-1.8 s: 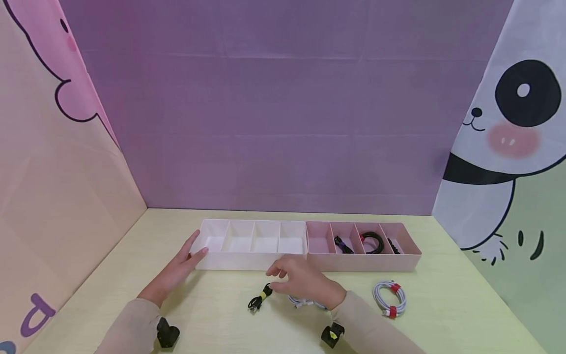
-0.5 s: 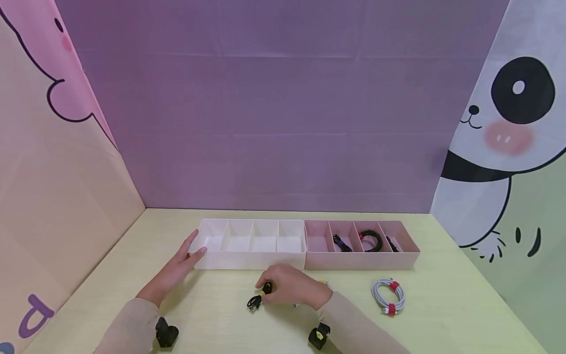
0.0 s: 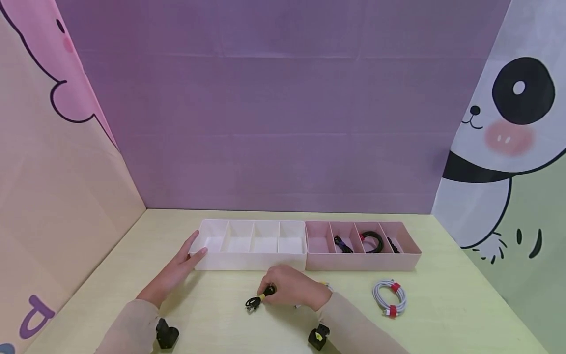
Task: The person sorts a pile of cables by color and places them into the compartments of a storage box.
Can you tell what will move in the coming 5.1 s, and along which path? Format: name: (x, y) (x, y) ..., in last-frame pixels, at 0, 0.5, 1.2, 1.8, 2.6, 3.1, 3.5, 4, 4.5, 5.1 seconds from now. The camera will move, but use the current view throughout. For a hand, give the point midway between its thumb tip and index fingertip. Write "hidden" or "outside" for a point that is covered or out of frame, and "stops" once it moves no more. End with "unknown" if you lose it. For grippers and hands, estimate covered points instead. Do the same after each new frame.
black cable with yellow tie: (260, 297) (259, 295) (260, 292) (267, 279) (277, 271) (291, 254) (300, 248) (309, 238) (315, 235) (319, 233)
right hand: (255, 295) (254, 295) (255, 292) (261, 279) (272, 272) (285, 257) (293, 252) (302, 243) (308, 239) (311, 237)

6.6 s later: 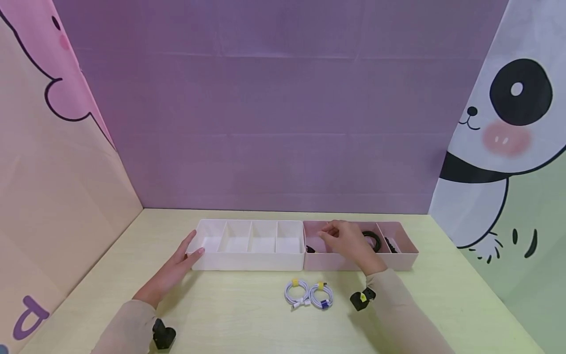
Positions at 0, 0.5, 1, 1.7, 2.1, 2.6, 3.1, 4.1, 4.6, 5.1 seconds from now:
right hand: (312, 233) (314, 237) (321, 242) (335, 250) (340, 254) (346, 261) (359, 268) (377, 284) (380, 285) (382, 288)

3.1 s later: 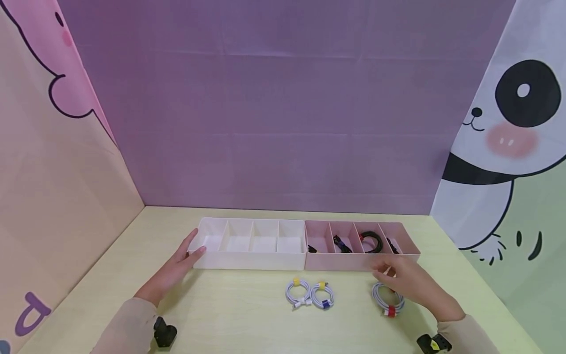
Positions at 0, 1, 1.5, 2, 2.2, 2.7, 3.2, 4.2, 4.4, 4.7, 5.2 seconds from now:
white coiled cable with red ties: (388, 298) (388, 298) (389, 298) (390, 298) (390, 298) (390, 295) (387, 292) (380, 286) (376, 284) (372, 281) (366, 277)
right hand: (361, 269) (379, 284) (382, 285) (384, 289) (385, 289) (384, 284) (381, 279) (372, 270) (369, 268) (365, 264) (360, 260)

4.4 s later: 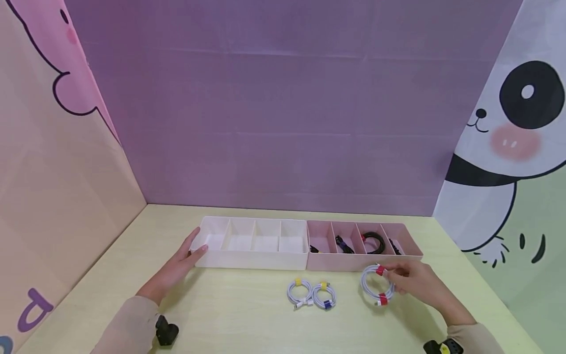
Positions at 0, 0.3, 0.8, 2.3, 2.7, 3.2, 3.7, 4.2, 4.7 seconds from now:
white coiled cable with red ties: (378, 284) (374, 281) (369, 277) (348, 261) (339, 255) (327, 247) (317, 243) (312, 241) (311, 238)
right hand: (371, 268) (367, 265) (362, 261) (344, 248) (336, 243) (325, 237) (316, 232) (311, 229) (309, 227)

